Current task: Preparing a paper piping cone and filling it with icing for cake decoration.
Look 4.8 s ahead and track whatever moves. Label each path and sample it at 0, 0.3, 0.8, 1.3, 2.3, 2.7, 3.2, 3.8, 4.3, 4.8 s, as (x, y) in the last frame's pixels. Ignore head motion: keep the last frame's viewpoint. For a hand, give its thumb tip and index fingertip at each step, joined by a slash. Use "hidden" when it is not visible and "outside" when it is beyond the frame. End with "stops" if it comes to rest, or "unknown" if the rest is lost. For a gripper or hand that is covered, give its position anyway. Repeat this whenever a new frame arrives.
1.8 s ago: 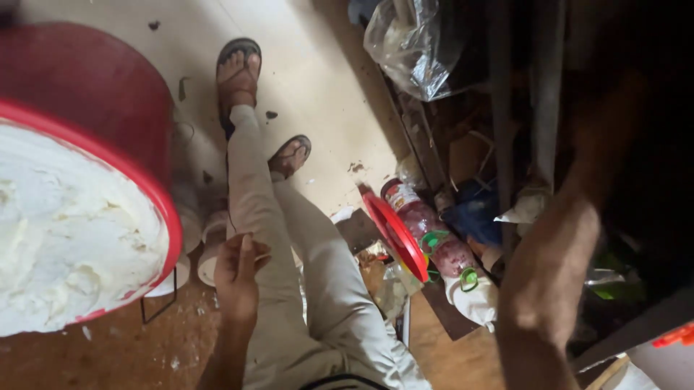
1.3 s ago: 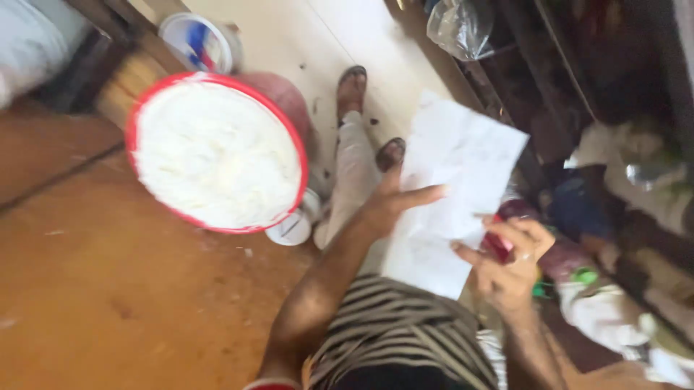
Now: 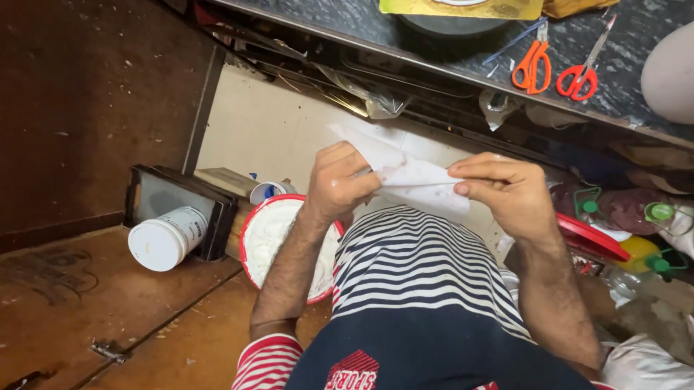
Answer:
white paper sheet / piping cone: (412, 179) (413, 164) (415, 190) (410, 185) (455, 186) (482, 187) (508, 193) (553, 199) stops
left hand: (381, 189)/(395, 169) (380, 157)/(365, 113) (388, 173)/(396, 139) (378, 149)/(365, 122) (460, 192)/(463, 145) (463, 190)/(460, 172) (505, 179)/(500, 170) (526, 175)/(523, 165) stops
right hand: (460, 187)/(456, 168) (463, 168)/(465, 151) (471, 193)/(469, 183) (481, 190)/(476, 176) (473, 197)/(473, 177) (520, 205)/(523, 192) (531, 213)/(531, 217) outside outside outside

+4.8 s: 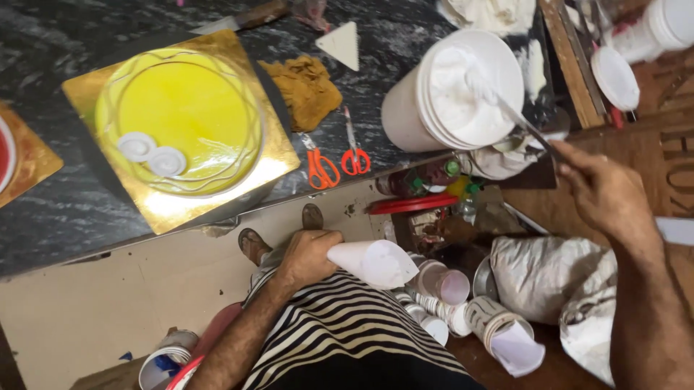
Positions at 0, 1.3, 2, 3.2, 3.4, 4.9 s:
white paper sheet / piping cone: (372, 263) (381, 263) (396, 260) (416, 248) (428, 259) (420, 210)
blue-handled palette knife: (529, 128) (551, 151) (579, 132) (498, 241) (489, 252) (525, 133)
left hand: (343, 252)/(336, 248) (348, 259)/(342, 255) (364, 257)/(362, 250) (391, 234)/(383, 224) (408, 236)/(397, 223) (397, 222)/(389, 199)
right hand: (559, 172)/(554, 146) (569, 155)/(553, 140) (645, 139)/(603, 124) unknown

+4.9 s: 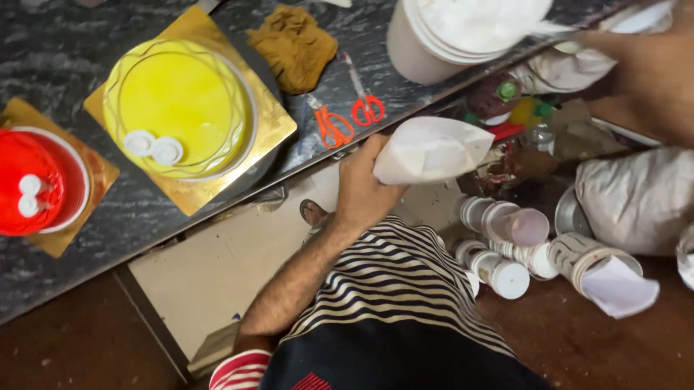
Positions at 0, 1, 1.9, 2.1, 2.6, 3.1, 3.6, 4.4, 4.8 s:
white paper sheet / piping cone: (429, 151) (347, 183) (351, 207) (356, 216) (371, 220) (357, 221) (344, 222) (344, 239) (356, 246)
blue-handled palette knife: (564, 31) (506, 43) stops
left hand: (407, 168)/(394, 144) (365, 170)/(351, 157) (380, 230)/(377, 201) (380, 236)/(379, 206) (400, 244)/(394, 213) (383, 196)/(383, 188) (348, 219)/(347, 201) (362, 231)/(358, 225) (375, 241)/(362, 225)
right hand: (523, 26)/(525, 17) (357, 179)/(352, 170) (351, 198)/(329, 186) (354, 205)/(341, 203) (375, 217)/(364, 212) (393, 178)/(368, 195) (350, 244)/(352, 211) (353, 225)/(342, 211) (348, 229)/(350, 228)

